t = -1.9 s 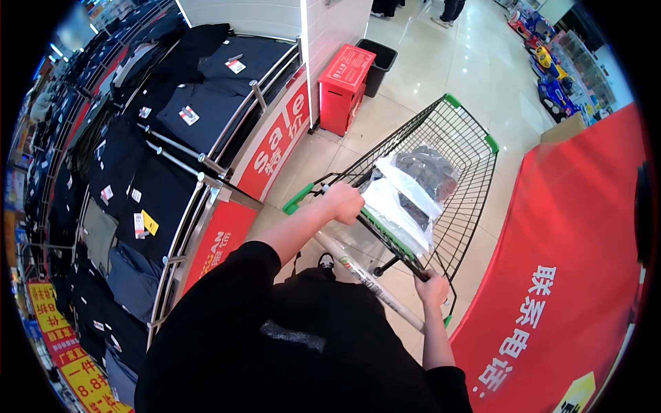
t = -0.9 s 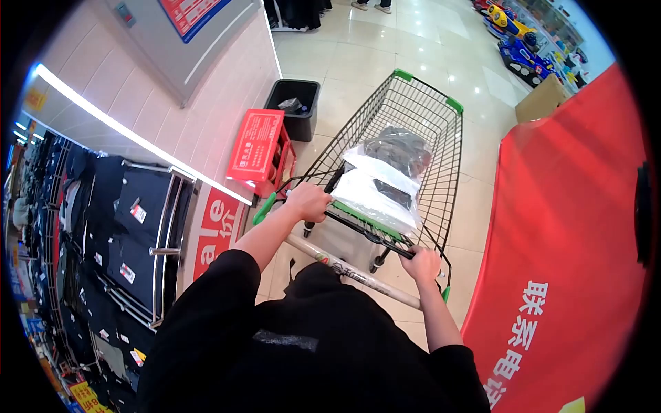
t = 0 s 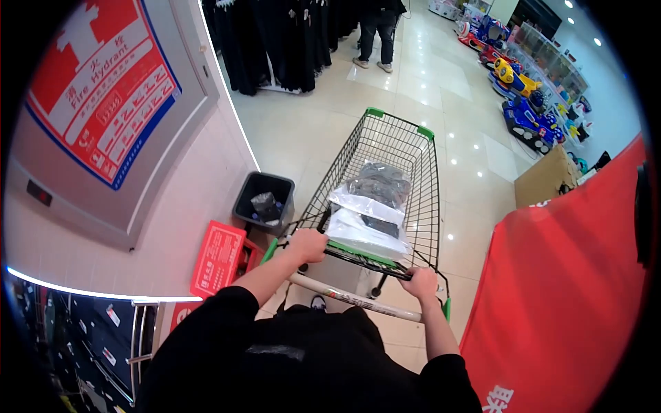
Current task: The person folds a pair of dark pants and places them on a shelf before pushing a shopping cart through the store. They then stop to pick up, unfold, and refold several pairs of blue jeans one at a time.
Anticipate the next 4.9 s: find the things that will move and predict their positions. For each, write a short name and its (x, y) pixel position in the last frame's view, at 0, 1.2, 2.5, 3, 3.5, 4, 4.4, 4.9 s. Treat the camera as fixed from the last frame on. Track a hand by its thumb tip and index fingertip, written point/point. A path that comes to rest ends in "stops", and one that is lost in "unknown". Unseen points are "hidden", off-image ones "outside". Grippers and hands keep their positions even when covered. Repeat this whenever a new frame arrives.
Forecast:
wire shopping cart with green trim: (370, 212) (353, 100) (281, 54) (248, 50) (217, 51) (192, 52) (178, 55) (162, 63)
left hand: (317, 251)/(317, 246) (345, 135)/(340, 132) (290, 75)/(285, 74) (256, 66)/(254, 67) (226, 62)/(224, 65) (197, 60)/(195, 64) (185, 61)/(183, 64) (173, 62)/(171, 66)
right hand: (397, 278)/(406, 276) (397, 137)/(399, 134) (323, 63)/(323, 62) (284, 51)/(285, 51) (251, 45)/(250, 45) (219, 47)/(220, 47) (203, 48)/(204, 48) (187, 53)/(187, 53)

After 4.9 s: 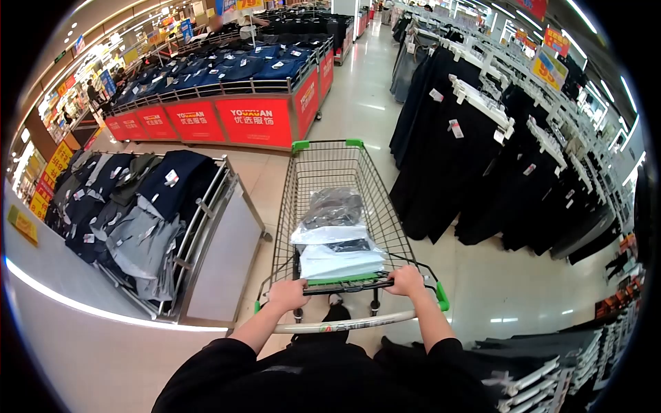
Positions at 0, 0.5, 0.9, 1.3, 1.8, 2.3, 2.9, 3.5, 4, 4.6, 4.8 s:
wire shopping cart with green trim: (335, 233) (322, 174) (312, 148) (307, 126) (291, 114) (262, 106) (233, 102) (222, 84) (208, 85) (192, 88) (195, 88)
left hand: (309, 297)/(304, 289) (304, 231)/(301, 227) (309, 200)/(305, 197) (315, 171)/(309, 170) (306, 151)/(300, 152) (277, 141)/(272, 143) (232, 132)/(227, 133) (236, 99)/(231, 98) (217, 95)/(212, 96) (203, 95)/(197, 96) (205, 97)/(197, 95)
right hand: (383, 288)/(390, 281) (372, 216)/(378, 212) (366, 180)/(371, 176) (354, 149)/(360, 146) (334, 130)/(340, 127) (302, 115)/(308, 113) (260, 109)/(259, 105) (269, 94)/(267, 97) (270, 98)/(272, 103) (251, 92)/(252, 96) (260, 81)/(261, 83)

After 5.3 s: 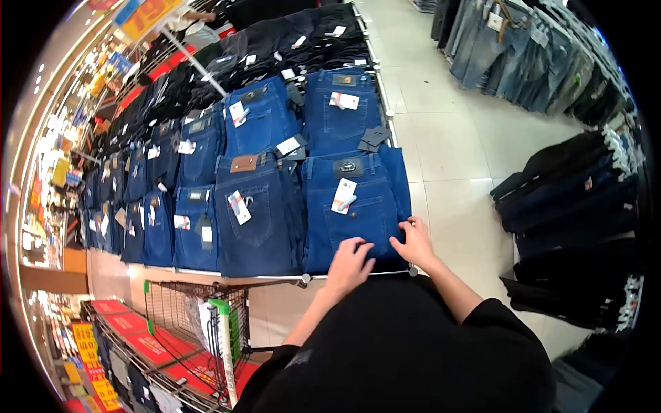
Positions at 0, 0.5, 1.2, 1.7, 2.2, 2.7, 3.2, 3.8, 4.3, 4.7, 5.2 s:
blue jeans with black waist patch: (353, 210) (356, 201) (359, 206) (359, 209) (362, 202) (356, 210) (357, 213) (364, 230) (356, 207) stops
left hand: (371, 262)/(369, 245) (357, 224)/(359, 203) (389, 263)/(396, 227) (330, 182)/(315, 170) (339, 249)/(352, 240) (305, 174)/(317, 176) (320, 192)/(321, 184) (330, 293)/(345, 275) (314, 218)/(308, 212) (327, 255)/(310, 231) (322, 257)/(314, 252)
right hand: (393, 238)/(402, 225) (394, 217)/(388, 216) (369, 194)/(357, 202) (379, 195)/(363, 201) (395, 229)/(417, 187) (384, 166)/(382, 163) (377, 183)/(383, 170) (412, 272)/(403, 253) (386, 195)/(396, 182) (398, 248)/(410, 225) (400, 249)/(409, 242)

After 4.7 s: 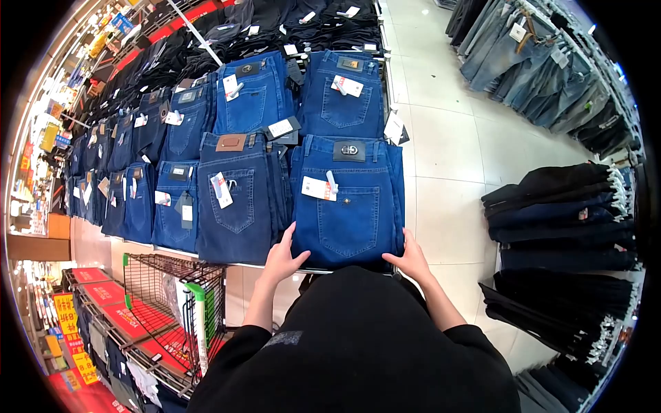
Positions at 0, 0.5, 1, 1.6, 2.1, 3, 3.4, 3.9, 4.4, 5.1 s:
blue jeans with black waist patch: (347, 203) (345, 205) (347, 231) (335, 254) (351, 265) (341, 182) (330, 121) (341, 208) stops
left hand: (309, 252)/(294, 223) (303, 252)/(296, 245) (291, 255)/(292, 241) (298, 291)/(295, 283) (314, 299)/(315, 283) (246, 163)/(273, 158) (255, 156)/(266, 142) (298, 235)/(296, 224) (288, 298)/(273, 282) (266, 370)/(256, 358)
right hand: (384, 253)/(399, 229) (386, 252)/(396, 246) (388, 266)/(397, 267) (355, 295)/(367, 285) (366, 300)/(368, 284) (424, 157)/(423, 157) (408, 151)/(407, 137) (381, 238)/(387, 229) (381, 261)/(387, 253) (349, 298)/(350, 290)

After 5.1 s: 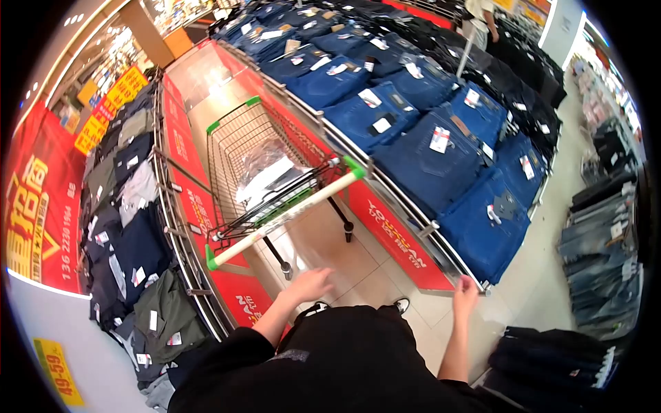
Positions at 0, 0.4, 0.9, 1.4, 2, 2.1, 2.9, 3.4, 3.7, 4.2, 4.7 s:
wire shopping cart with green trim: (266, 178) (257, 174) (253, 149) (260, 129) (277, 106) stops
dark blue jeans with brown waist patch: (434, 160) (434, 160) (434, 160) (434, 160) (434, 160) (434, 160) (434, 160) (434, 160) (443, 157) (440, 158) (457, 126)
left hand: (330, 284)/(330, 267) (281, 295)/(280, 281) (261, 191)/(251, 184) (263, 170)/(244, 161) (388, 133)/(390, 131) (389, 147)/(392, 143) (416, 143)/(419, 139) (392, 161)/(410, 159) (423, 135)/(424, 137) (442, 133)/(448, 133) (458, 79)/(472, 87)
right hand: (457, 279)/(460, 276) (292, 221)/(284, 199) (275, 179)/(270, 165) (429, 152)/(437, 149) (469, 132)/(466, 133) (460, 156)/(457, 159) (410, 173)/(401, 175) (415, 178)/(405, 170) (419, 166)/(407, 165) (451, 152)/(458, 150) (460, 80)/(467, 84)

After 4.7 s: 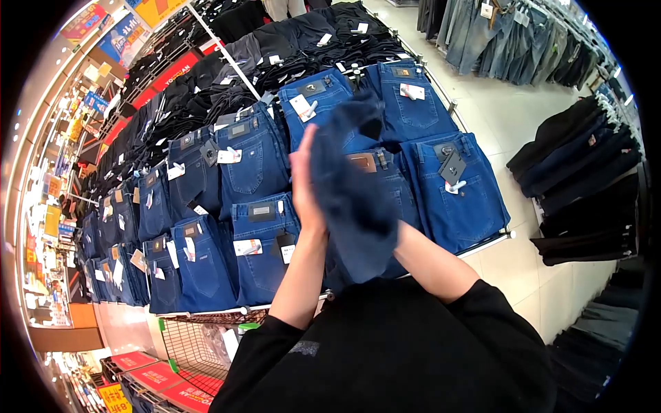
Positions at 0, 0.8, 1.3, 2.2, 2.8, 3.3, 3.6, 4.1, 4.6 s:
dark blue jeans with brown waist patch: (353, 191) (345, 219) (343, 216) (343, 210) (361, 168) (366, 209) (366, 211) (366, 219) (362, 219)
left hand: (301, 162)/(318, 137) (311, 225)/(328, 212) (308, 223)/(326, 209) (306, 215)/(324, 203) (420, 196)/(406, 154) (380, 273)/(370, 231) (364, 272)/(368, 233) (363, 293)/(367, 261) (370, 305)/(362, 300)
right hand: (325, 193)/(320, 158) (329, 241)/(319, 220) (334, 195)/(342, 176) (317, 191)/(324, 169) (362, 177)/(348, 173) (408, 197)/(391, 196) (412, 232)/(418, 221) (412, 257)/(416, 244) (411, 256)/(410, 244)

